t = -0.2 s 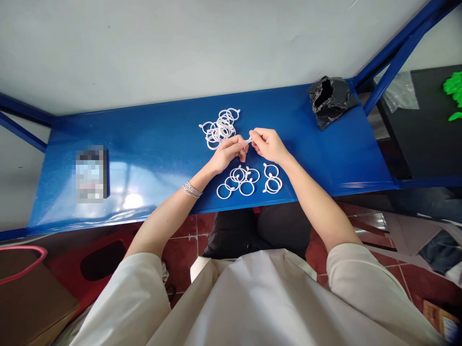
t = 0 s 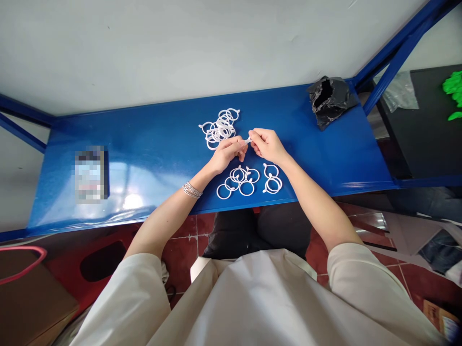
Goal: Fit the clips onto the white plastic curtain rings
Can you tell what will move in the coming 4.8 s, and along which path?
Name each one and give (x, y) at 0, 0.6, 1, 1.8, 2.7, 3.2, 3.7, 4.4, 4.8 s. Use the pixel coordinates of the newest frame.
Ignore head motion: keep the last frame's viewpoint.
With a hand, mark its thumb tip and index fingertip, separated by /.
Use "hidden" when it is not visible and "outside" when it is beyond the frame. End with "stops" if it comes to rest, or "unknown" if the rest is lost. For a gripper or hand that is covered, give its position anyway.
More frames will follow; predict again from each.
white plastic curtain ring: (245, 141) (238, 138) (218, 128) hidden hidden hidden hidden hidden hidden
white plastic curtain ring: (253, 175) (253, 175) (253, 175) (252, 167) (244, 141) (244, 148) (244, 144) (247, 144) (242, 147)
white plastic curtain ring: (247, 187) (247, 187) (247, 187) (253, 180) (245, 156) stops
left hand: (249, 140)/(240, 152) (247, 143)/(236, 132) (227, 132)/(218, 122) (230, 136)/(223, 122) (244, 143)/(245, 141) (249, 140)/(236, 156) (244, 137)/(239, 151) (254, 148)/(244, 134) (250, 147)/(246, 145)
right hand: (248, 129)/(255, 145) (247, 129)/(251, 140) (238, 160)/(243, 154) (248, 163)/(240, 159) (241, 144)/(246, 142) (241, 151)/(250, 159) (250, 129)/(248, 146) (246, 134)/(250, 135) (242, 138)/(251, 143)

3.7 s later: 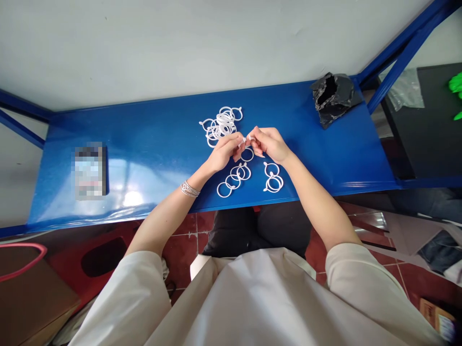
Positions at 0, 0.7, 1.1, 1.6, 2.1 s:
white plastic curtain ring: (246, 141) (249, 142) (244, 145) (243, 144) (220, 125)
left hand: (246, 135)/(241, 149) (255, 146)/(245, 131) (252, 144)/(247, 143) (252, 144)/(244, 149) (232, 126)/(221, 113)
right hand: (252, 126)/(250, 144) (248, 132)/(251, 133) (244, 136)/(252, 141) (245, 134)/(252, 143) (243, 151)/(244, 147)

